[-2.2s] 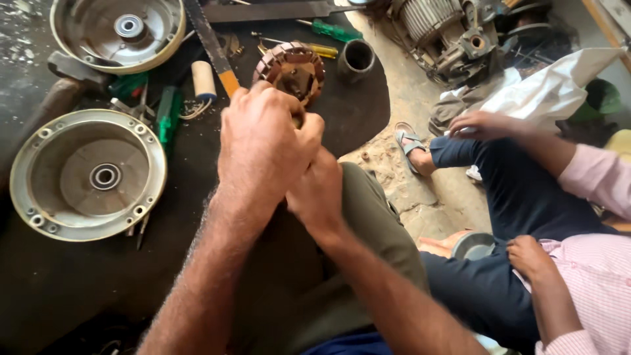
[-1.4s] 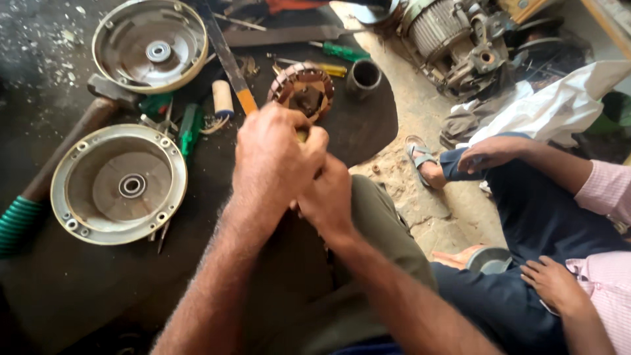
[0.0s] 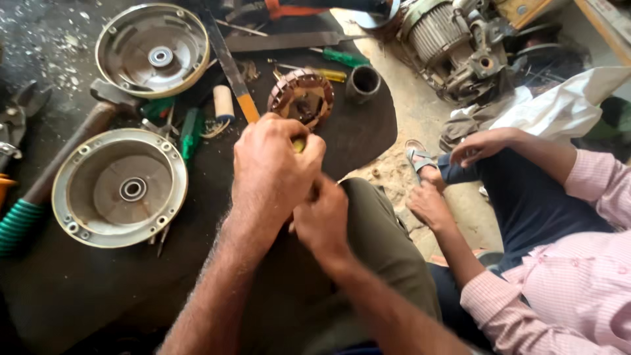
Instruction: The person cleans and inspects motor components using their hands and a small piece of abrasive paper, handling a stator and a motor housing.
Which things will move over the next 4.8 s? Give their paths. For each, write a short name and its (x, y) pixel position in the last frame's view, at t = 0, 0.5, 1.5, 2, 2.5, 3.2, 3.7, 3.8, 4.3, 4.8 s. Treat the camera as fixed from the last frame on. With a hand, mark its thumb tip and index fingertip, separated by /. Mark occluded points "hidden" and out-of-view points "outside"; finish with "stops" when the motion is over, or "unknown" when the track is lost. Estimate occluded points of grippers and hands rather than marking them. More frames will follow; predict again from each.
stator with yellow tape: (296, 147) (292, 148) (283, 156) (278, 153) (277, 154) (280, 153) stops
folded piece of dark abrasive paper: (313, 192) (306, 200) (354, 216) (362, 213) (390, 242) (382, 230) (372, 231) (373, 231) (376, 226) (362, 225)
left hand: (312, 133)/(302, 127) (310, 134)/(302, 132) (304, 143)/(299, 135) (300, 139)/(294, 133) stops
right hand: (283, 174)/(286, 177) (289, 186)/(294, 197) (360, 199)/(345, 198) (367, 205)/(343, 202) (407, 225)/(360, 230) (396, 213)/(353, 203) (393, 227)/(374, 202) (393, 226)/(376, 204) (395, 224)/(360, 205) (365, 264)/(358, 209)

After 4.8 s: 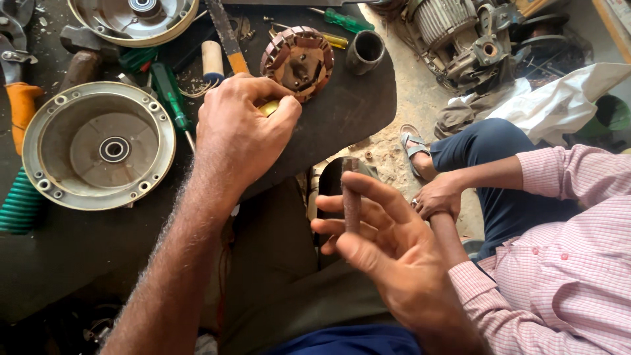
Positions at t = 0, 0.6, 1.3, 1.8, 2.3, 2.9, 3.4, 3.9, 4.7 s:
stator with yellow tape: (267, 111) (268, 113) (273, 112) (284, 108) (289, 110) stops
folded piece of dark abrasive paper: (351, 199) (350, 230) (372, 219) (307, 158) hidden hidden hidden hidden (285, 178)
left hand: (290, 102)/(287, 96) (292, 102)/(288, 98) (296, 103)/(292, 96) (302, 104)/(300, 95) (308, 110)/(307, 101) (308, 108)/(310, 102) (310, 114)/(310, 106) (309, 110)/(310, 102) (302, 110)/(305, 109)
right hand: (351, 240)/(348, 183) (338, 254)/(341, 216) (388, 208)/(366, 203) (277, 154)/(282, 144) (280, 160)/(289, 149) (273, 159)/(280, 153) (274, 167)/(282, 165) (266, 168)/(272, 169) (256, 176)/(260, 178)

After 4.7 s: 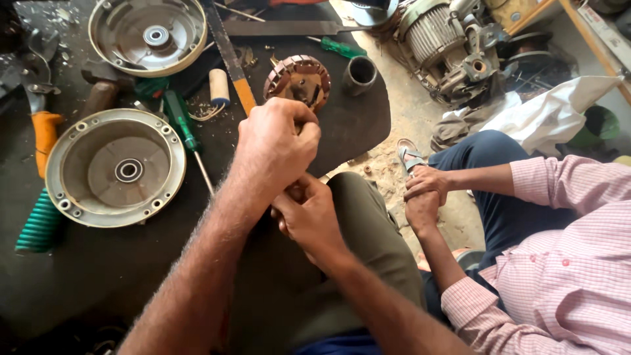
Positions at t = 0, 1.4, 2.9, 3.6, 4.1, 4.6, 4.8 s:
folded piece of dark abrasive paper: (295, 192) (301, 208) (299, 191) (294, 209) (293, 202) (295, 198) (300, 197)
right hand: (268, 192)/(272, 193) (275, 188)/(285, 178) (273, 191)/(280, 183) (272, 194)/(281, 189) (273, 189)/(280, 180) (275, 194)/(285, 190) (280, 190)/(287, 185)

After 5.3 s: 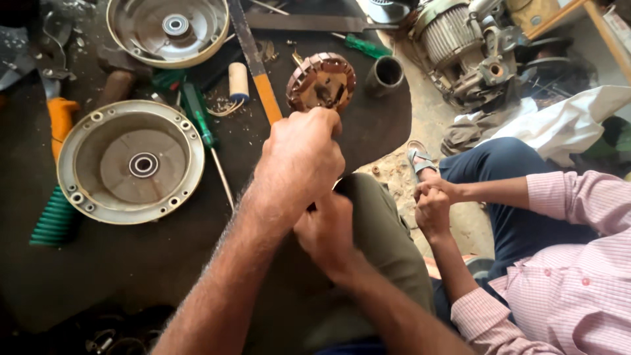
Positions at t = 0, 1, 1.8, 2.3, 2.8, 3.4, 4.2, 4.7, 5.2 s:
stator with yellow tape: hidden hidden (315, 154) (297, 147) (307, 153) (307, 157) (305, 149) stops
folded piece of dark abrasive paper: (312, 206) hidden hidden (305, 203) (318, 204) (317, 209) (313, 207) (312, 201) (330, 193)
left hand: (325, 141)/(332, 126) (330, 144)/(337, 128) (341, 147)/(325, 132) (323, 138)/(303, 133) (335, 143)/(317, 141) (337, 144)/(318, 136) (332, 137)/(320, 129) (336, 140)/(321, 131) (333, 139)/(320, 134)
right hand: (286, 190)/(296, 184) (296, 194)/(302, 196) (294, 190)/(304, 171) (280, 194)/(290, 180) (294, 194)/(302, 182) (295, 192)/(301, 179) (291, 187)/(304, 167) (291, 193)/(298, 181) (311, 200)/(317, 184)

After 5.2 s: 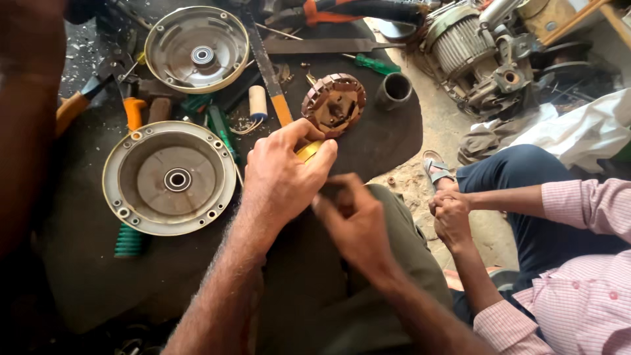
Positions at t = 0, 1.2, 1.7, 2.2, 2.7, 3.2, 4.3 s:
folded piece of dark abrasive paper: (337, 197) (322, 211) (319, 213) (316, 209) (321, 217) (319, 218) (327, 201)
right hand: (318, 204)/(325, 189) (300, 203)/(305, 191) (301, 202)/(304, 193) (299, 196)/(300, 185) (297, 211)/(297, 212) (301, 198)/(301, 196) (303, 195)/(306, 189)

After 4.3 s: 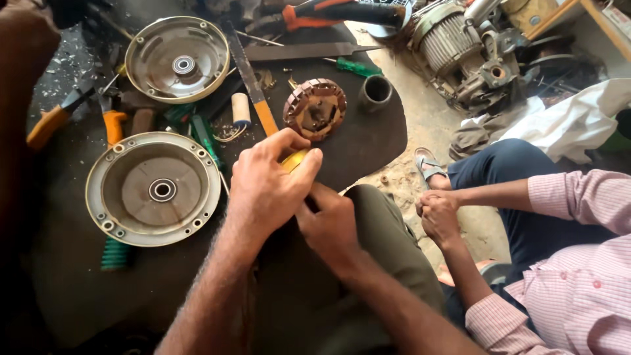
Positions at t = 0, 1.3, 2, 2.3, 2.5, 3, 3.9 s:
stator with yellow tape: (292, 162) (287, 163) (305, 150) (303, 148) (298, 146) (303, 155) (298, 152)
folded piece of dark abrasive paper: (312, 204) (343, 227) (377, 212) (379, 211) (380, 210) (331, 191) (315, 199)
left hand: (318, 154)/(305, 148) (316, 154)/(298, 146) (328, 143)/(313, 137) (324, 143)/(311, 136) (321, 140)/(310, 136) (325, 142)/(311, 138) (319, 144)/(307, 138)
right hand: (287, 199)/(290, 194) (333, 236)/(331, 215) (395, 205)/(371, 196) (394, 201)/(373, 197) (398, 203)/(372, 203) (304, 186)/(306, 180) (296, 195)/(298, 185)

